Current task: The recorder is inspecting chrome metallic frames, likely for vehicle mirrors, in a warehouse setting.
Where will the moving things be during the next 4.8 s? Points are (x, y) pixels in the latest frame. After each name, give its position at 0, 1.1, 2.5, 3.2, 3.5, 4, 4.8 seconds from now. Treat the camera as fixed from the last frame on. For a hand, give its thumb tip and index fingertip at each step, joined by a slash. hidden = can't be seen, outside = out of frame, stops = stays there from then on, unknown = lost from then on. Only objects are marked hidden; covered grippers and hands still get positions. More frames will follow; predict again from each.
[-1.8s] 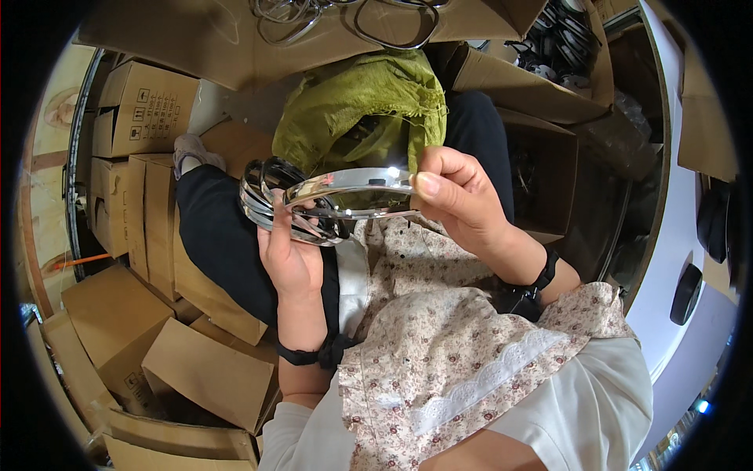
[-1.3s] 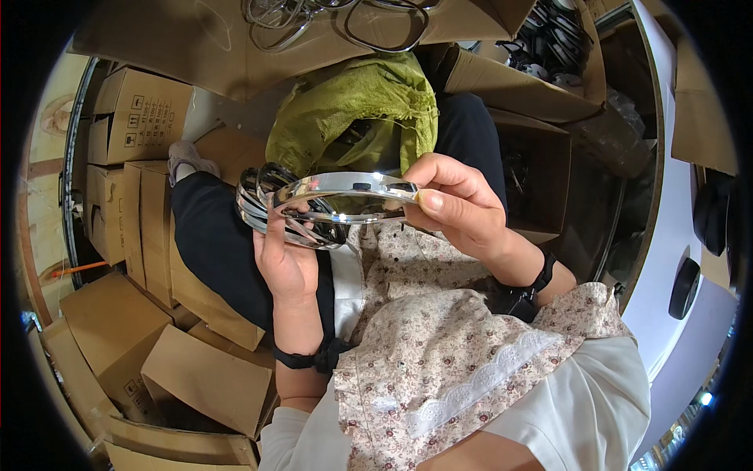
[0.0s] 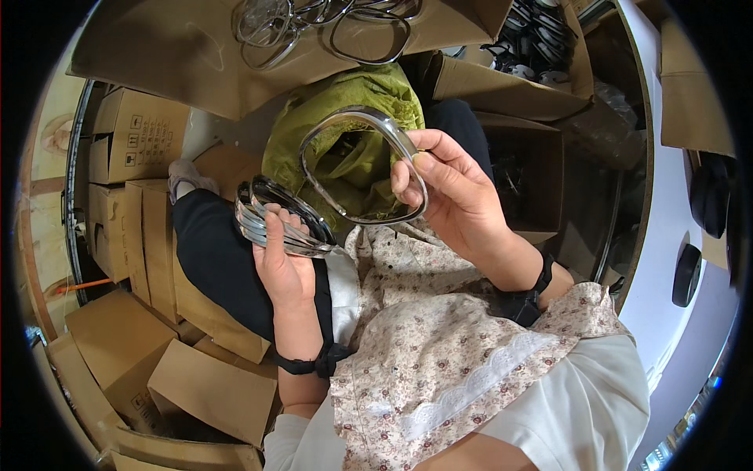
chrome mirror frame: (364, 165) outside hidden hidden hidden hidden hidden
chrome mirror frame: hidden (317, 209) (346, 178) (335, 186) (339, 184) (351, 187) (340, 187)
bunch of chrome frames: (284, 218) (286, 218) (271, 212) (275, 217) (287, 218) (315, 215) (279, 210)
left hand: (270, 217)/(275, 209) (253, 223)/(277, 205) (268, 220)/(279, 198) (269, 231)/(280, 216) (262, 217)/(279, 206) (290, 202)/(307, 198) (277, 212)/(275, 190)
right hand: (427, 157)/(406, 142) outside (428, 135)/(410, 146) (414, 141)/(383, 141) (414, 140)/(376, 140) (419, 164)/(371, 151) (429, 187)/(403, 177)

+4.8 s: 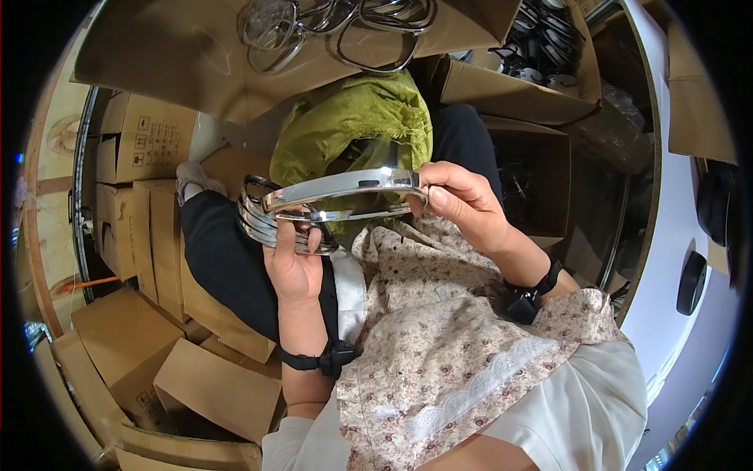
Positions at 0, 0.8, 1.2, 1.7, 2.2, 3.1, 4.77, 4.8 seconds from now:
chrome mirror frame: (346, 195) (370, 212) (349, 213) (353, 192) hidden hidden hidden hidden
bunch of chrome frames: (286, 217) (287, 208) (287, 217) (307, 217) (311, 212) (367, 189) (402, 169) (400, 167)
chrome mirror frame: hidden hidden hidden hidden hidden (289, 226) (276, 79) (267, 58)
left hand: (284, 219)/(282, 196) (326, 253)/(323, 245) (279, 214)/(293, 228) (261, 206)/(287, 199) (268, 218)/(304, 226) (378, 244)/(362, 249) (215, 114)/(232, 116) (205, 86)/(222, 87)
right hand: (434, 196)/(408, 187) (409, 168)/(387, 184) (398, 193)/(389, 213) (440, 169)/(425, 180) (498, 154)/(500, 137) (399, 175)/(398, 178) (440, 141)/(426, 148) (443, 139)/(430, 148)

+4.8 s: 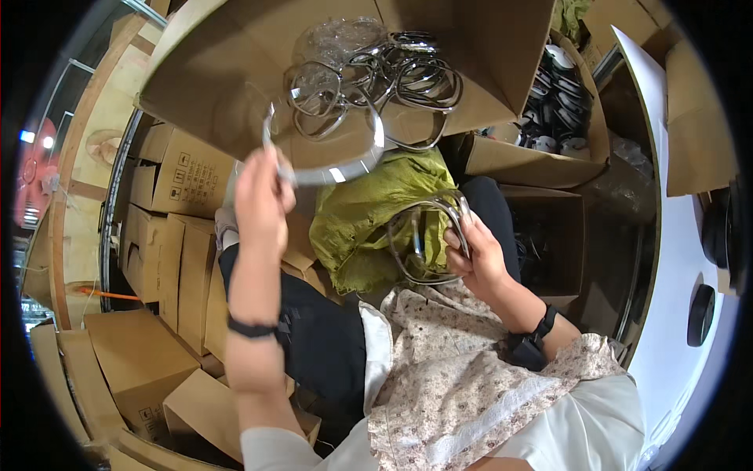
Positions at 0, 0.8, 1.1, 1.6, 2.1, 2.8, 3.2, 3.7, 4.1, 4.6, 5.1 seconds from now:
chrome mirror frame: hidden (407, 256) (394, 256) (392, 257) (395, 256) (397, 256) (399, 251) (390, 260) (393, 258) (395, 254) (303, 75)
chrome mirror frame: hidden (423, 240) (447, 239) (447, 239) (447, 237) (464, 231) (465, 227) (450, 234) (443, 244) (442, 244) (425, 224)
left hand: (269, 151)/(283, 155) (347, 264)/(363, 261) (322, 253)/(343, 251) (321, 259)/(345, 253) (318, 254)/(343, 251) (344, 279)/(352, 261) (346, 281)/(343, 257) (319, 253)/(338, 254) (319, 249)/(342, 246) (329, 245)/(353, 244) (260, 99)/(269, 110)
right hand: (466, 214)/(455, 222) (466, 212)/(454, 223) (460, 220)/(452, 225) (454, 224)/(443, 230) (458, 221)/(451, 228) (456, 224)/(448, 227) (461, 225)/(453, 223) (455, 228)/(450, 238) (454, 220)/(452, 239) (461, 220)/(456, 240) (483, 208)/(461, 220)

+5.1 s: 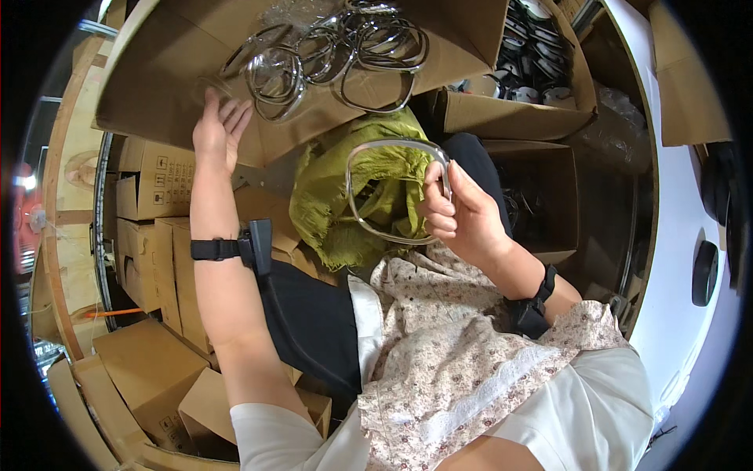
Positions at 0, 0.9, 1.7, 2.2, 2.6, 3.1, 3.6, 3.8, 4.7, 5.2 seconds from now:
chrome mirror frame: (398, 191) (372, 218) (379, 218) (365, 211) (368, 225) (368, 226) (367, 225) (362, 219) (374, 87) (374, 87)
left hand: (213, 90)/(227, 98) (288, 228)/(315, 229) (317, 241)/(340, 244) (294, 236)/(312, 224) (301, 231)/(312, 215) (299, 235)/(298, 206) (297, 235)/(293, 204) (290, 222)/(288, 195) (334, 171)/(331, 164) (384, 197)/(384, 185)
right hand: (460, 166)/(436, 182) (440, 180)/(415, 182) (435, 183)/(413, 182) (442, 191)/(425, 183) (436, 190)/(415, 182) (432, 182)/(409, 183) (428, 184)/(407, 186) (420, 176)/(410, 183) (399, 221)/(381, 197) (401, 219)/(398, 210)

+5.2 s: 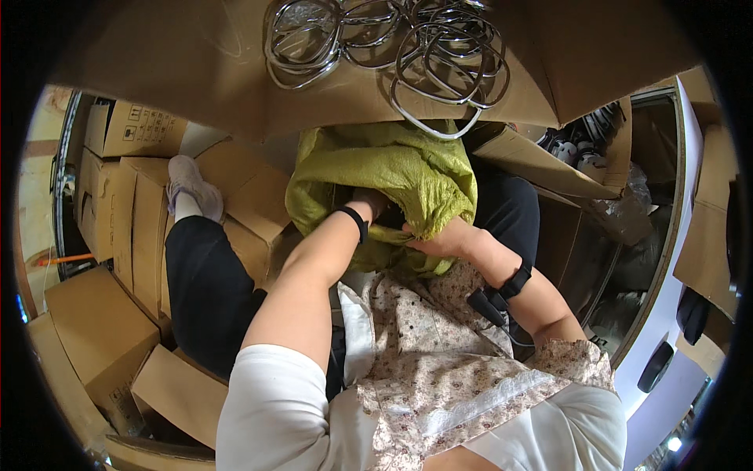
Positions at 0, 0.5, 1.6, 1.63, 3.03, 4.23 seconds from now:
green woven sack: (381, 195) (380, 197) (386, 213) stops
bunch of chrome frames: hidden hidden (385, 281) (387, 285) (370, 316) (343, 305)
chrome mirror frame: hidden hidden hidden hidden (500, 261) (446, 287)
left hand: (385, 197)/(387, 182) (380, 214)/(374, 198) (400, 346)/(385, 326) (401, 347)/(388, 328) (284, 305)/(324, 330) (292, 294)/(316, 313)
right hand: (410, 242)/(408, 229) (403, 236)/(400, 205) (479, 250)/(424, 247) (477, 250)/(423, 244) (451, 292)/(462, 262) (450, 288)/(440, 264)

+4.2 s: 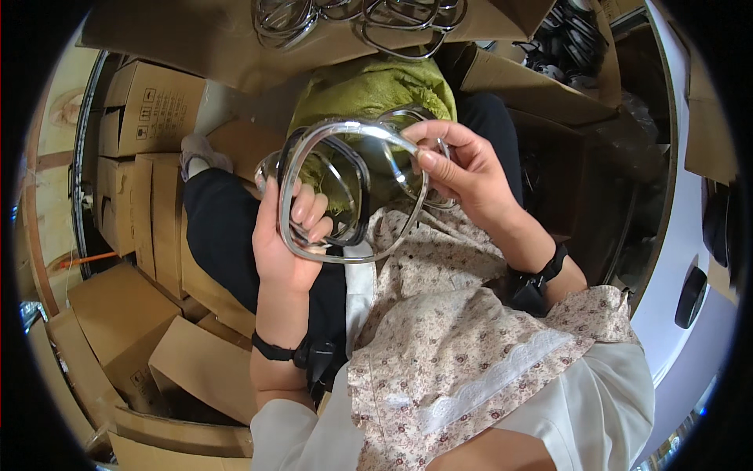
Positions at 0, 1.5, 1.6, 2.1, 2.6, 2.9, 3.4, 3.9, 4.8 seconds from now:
bunch of chrome frames: (318, 188) (345, 202) (350, 205) (335, 202) (304, 195) (300, 185) (360, 186) (241, 194) (281, 177)
chrome mirror frame: (353, 191) (391, 196) (390, 189) (384, 190) (431, 144) hidden hidden hidden hidden
chrome mirror frame: (418, 157) (431, 175) (441, 175) (420, 192) (452, 128) (594, 119) (410, 167) (421, 175) (411, 183)
chrome mirror frame: hidden hidden hidden hidden hidden hidden hidden (365, 169) (351, 175)
left hand: (269, 181)/(291, 195) (328, 187)/(341, 195) (319, 184)/(329, 198) (303, 182)/(314, 203) (255, 205)/(310, 209) (235, 209)/(280, 230) (396, 263)/(376, 252) (253, 207)/(280, 191) (284, 223)/(295, 204)
right hand: (422, 155)/(407, 135) (457, 128)/(424, 123) (446, 128)/(428, 118) (428, 142)/(416, 133) (501, 106)/(492, 87) (576, 105)/(578, 92) (422, 142)/(424, 173) (451, 143)/(438, 158) (427, 144)/(402, 159)

